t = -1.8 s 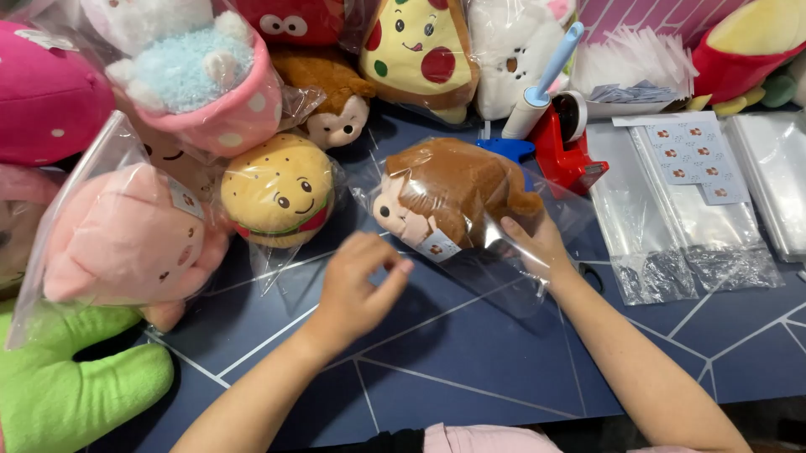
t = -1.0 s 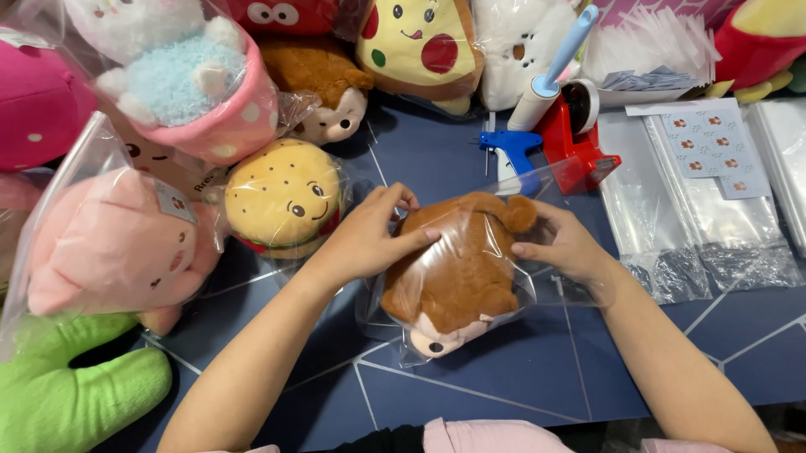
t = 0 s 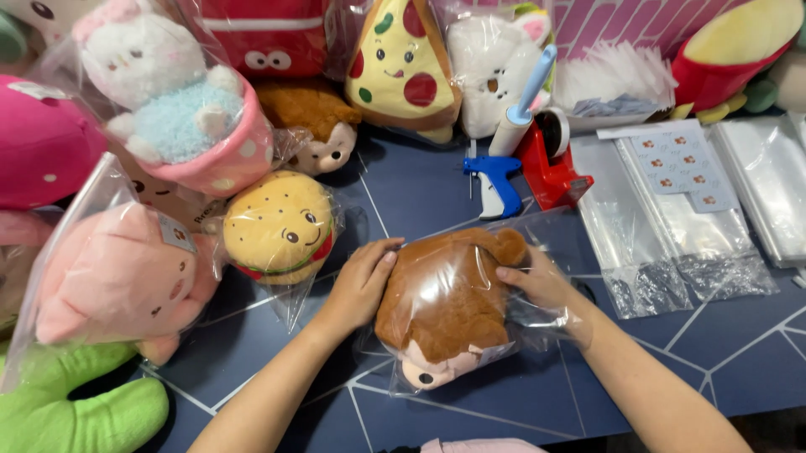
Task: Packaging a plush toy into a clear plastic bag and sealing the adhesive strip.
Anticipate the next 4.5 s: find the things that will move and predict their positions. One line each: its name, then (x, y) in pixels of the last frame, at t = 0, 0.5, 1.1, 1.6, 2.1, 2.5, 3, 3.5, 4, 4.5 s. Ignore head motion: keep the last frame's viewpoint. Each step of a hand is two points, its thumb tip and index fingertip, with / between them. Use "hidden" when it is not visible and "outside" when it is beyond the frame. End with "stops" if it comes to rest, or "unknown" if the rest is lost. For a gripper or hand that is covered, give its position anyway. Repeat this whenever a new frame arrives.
brown hedgehog plush toy: (445, 305) (452, 311) (458, 305) (455, 310) (450, 334) (433, 360) (444, 276) (456, 253) stops
clear plastic bag with bear sticker: (471, 299) (478, 305) (482, 303) (478, 295) (475, 322) (471, 336) (467, 235) (462, 202) (457, 215) (461, 215)
left hand: (389, 252)/(405, 238) (401, 254)/(419, 243) (412, 251)/(419, 245) (439, 252)/(455, 251) (447, 308)/(457, 266) (458, 321)/(460, 276) (413, 237)/(415, 205) (418, 231)/(414, 201) (415, 241)/(396, 216) (439, 242)/(425, 207)
right hand: (486, 271)/(480, 254) (466, 260)/(470, 275) (489, 264)/(505, 240) (481, 258)/(487, 233) (479, 306)/(474, 282) (453, 319)/(437, 293) (643, 162)/(633, 163) (499, 255)/(503, 198) (490, 273)/(495, 196) (484, 252)/(487, 201)

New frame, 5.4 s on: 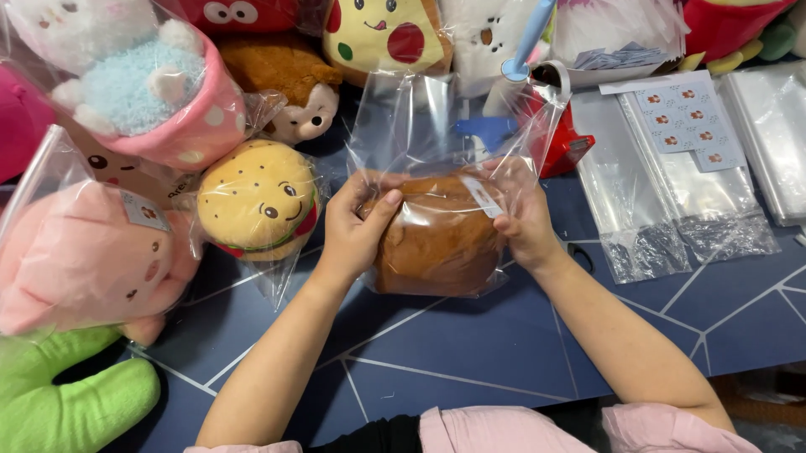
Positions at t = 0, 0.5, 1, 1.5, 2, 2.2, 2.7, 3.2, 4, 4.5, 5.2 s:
brown hedgehog plush toy: (438, 234) (438, 236) (439, 241) (434, 223) (437, 214) (438, 211) (436, 222) (439, 221) (436, 223) (439, 216) (439, 217)
left hand: (401, 191)/(400, 183) (414, 195)/(415, 176) (398, 177)/(398, 200) (375, 186)/(378, 149) (311, 156)/(312, 158) (294, 138)/(300, 143) (288, 157)/(306, 117) (329, 165)/(315, 164) (341, 178)/(338, 160) (330, 182)/(311, 155) (335, 181)/(349, 183)
right hand: (496, 220)/(491, 160) (502, 177)/(458, 163) (484, 171)/(482, 175) (544, 170)/(545, 121) (601, 123)/(596, 113) (625, 118)/(631, 123) (669, 150)/(623, 128) (632, 124)/(626, 120) (572, 137)/(568, 134) (574, 148)/(569, 146) (583, 164)/(568, 166)

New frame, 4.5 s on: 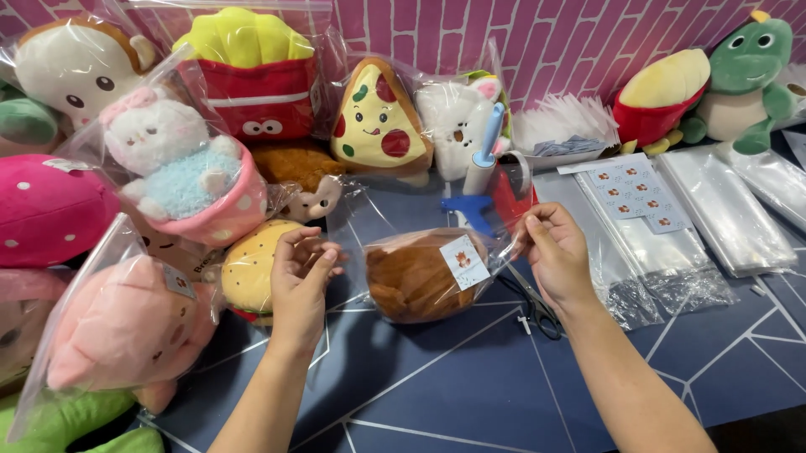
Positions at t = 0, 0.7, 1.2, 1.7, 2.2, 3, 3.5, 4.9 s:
brown hedgehog plush toy: (424, 277) (424, 277) (424, 283) (421, 275) (425, 283) (425, 291) (420, 286) (407, 256)
clear plastic bag with bear sticker: (426, 247) (427, 250) (429, 265) (427, 263) (430, 269) (427, 271) (423, 261) (410, 230)
left hand: (333, 251)/(318, 231) (337, 249)/(348, 251) (333, 239)/(345, 247) (335, 242)/(344, 249) (337, 249)/(342, 257) (341, 265)/(344, 276) (329, 244)/(339, 243) (303, 202)/(317, 208)
right hand: (531, 217)/(527, 216) (540, 229)/(528, 231) (536, 222)/(527, 223) (532, 224)/(522, 227) (526, 226)/(520, 224) (519, 241)/(523, 222) (517, 221)/(508, 222) (510, 195)/(518, 177)

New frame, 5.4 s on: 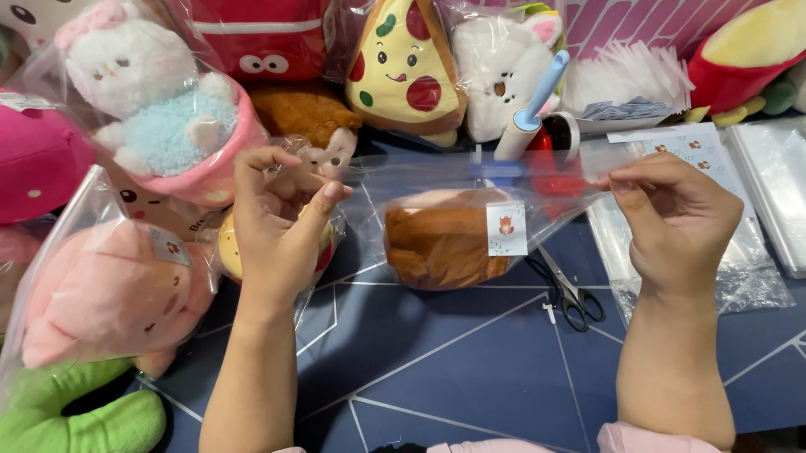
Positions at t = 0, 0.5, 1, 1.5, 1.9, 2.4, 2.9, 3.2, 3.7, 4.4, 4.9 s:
brown hedgehog plush toy: (450, 239) (449, 251) (448, 258) (451, 258) (443, 243) (440, 234) (441, 251) (443, 252) (442, 257) (442, 284) (458, 303)
clear plastic bag with bear sticker: (460, 216) (462, 224) (463, 233) (464, 227) (447, 213) (447, 214) (448, 217) (448, 223) (448, 230) (447, 260) (459, 277)
left hand: (336, 183)/(295, 170) (328, 190)/(329, 197) (327, 198)/(343, 196) (346, 207)/(324, 159) (352, 208)/(362, 186) (337, 196)/(344, 192) (338, 203)/(347, 199) (341, 210)/(350, 208) (333, 208)/(340, 207) (336, 215)/(345, 216) (339, 243)/(349, 233)
right hand: (610, 175)/(616, 174) (613, 181)/(621, 177) (610, 187)/(610, 177) (611, 199)/(668, 120) (554, 201)/(548, 170) (577, 183)/(571, 183) (543, 220)/(547, 204) (505, 228)/(507, 218) (550, 217)/(541, 207) (555, 217)/(546, 214) (582, 243)/(562, 234)

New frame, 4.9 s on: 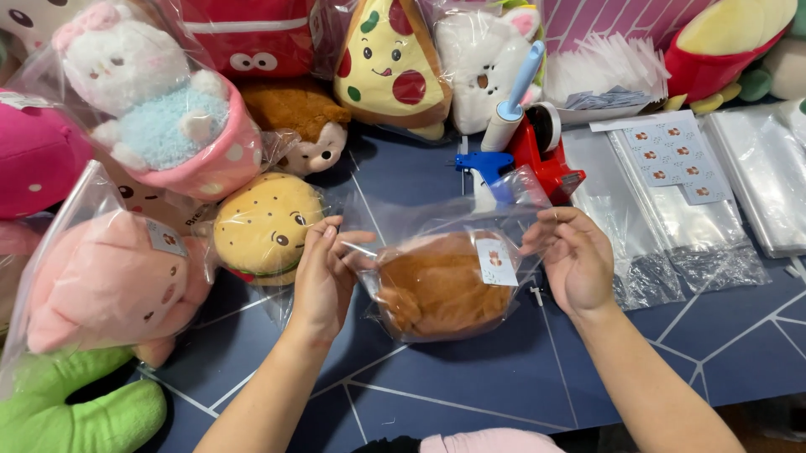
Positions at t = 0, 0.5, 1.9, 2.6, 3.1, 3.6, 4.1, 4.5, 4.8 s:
brown hedgehog plush toy: (445, 284) (432, 254) (427, 233) (432, 232) (436, 231) (429, 229) stops
clear plastic bag with bear sticker: (446, 259) (443, 222) (439, 214) (441, 211) (447, 208) (440, 215) (439, 219) stops
left hand: (329, 229)/(339, 220) (326, 188)/(331, 198) (317, 196)/(343, 205) (310, 189)/(306, 181) (355, 211)/(361, 197) (336, 201)/(342, 184) (318, 192)/(324, 187) (301, 188)/(302, 191) (298, 188)/(302, 200)
right hand: (562, 224)/(544, 216) (583, 184)/(587, 176) (571, 169)/(563, 167) (595, 164)/(589, 161) (603, 154)/(593, 144) (562, 172)/(567, 168) (579, 171)/(592, 153) (580, 162)/(582, 171) (579, 161)/(576, 172)

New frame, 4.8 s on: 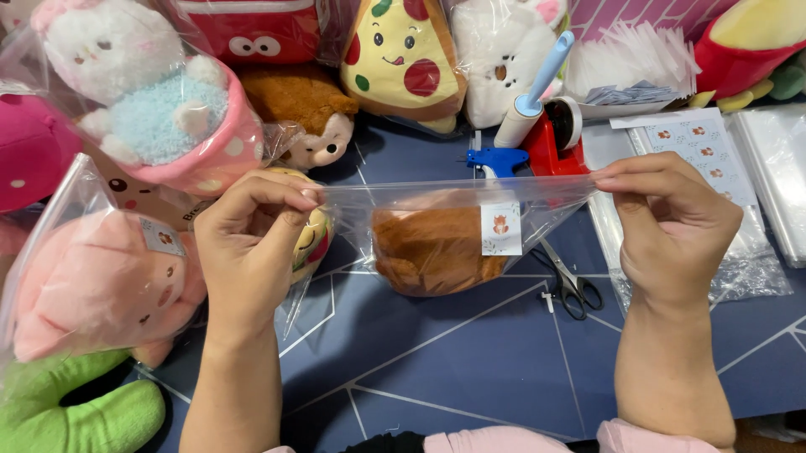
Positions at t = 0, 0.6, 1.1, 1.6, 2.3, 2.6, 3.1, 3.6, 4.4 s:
brown hedgehog plush toy: (441, 243) (445, 243) (449, 247) (452, 251) (454, 256) (451, 258) (457, 264) (459, 274) (440, 262)
clear plastic bag with bear sticker: (451, 228) (455, 230) (459, 236) (464, 238) (469, 246) (465, 245) (471, 249) (474, 259) (454, 240)
left hand: (304, 195)/(309, 210) (294, 195)/(305, 205) (318, 201)/(305, 203) (316, 199)/(342, 204) (342, 218)/(351, 215) (322, 205)/(329, 205) (316, 209)/(346, 218) (332, 224)/(353, 224) (311, 200)/(327, 205)
right hand: (611, 170)/(608, 183) (609, 194)/(617, 182) (621, 192)/(639, 186) (635, 189)/(611, 197) (636, 206)/(633, 201) (647, 205)/(648, 211) (647, 206)/(622, 205) (640, 223)/(630, 208) (621, 189)/(609, 197)

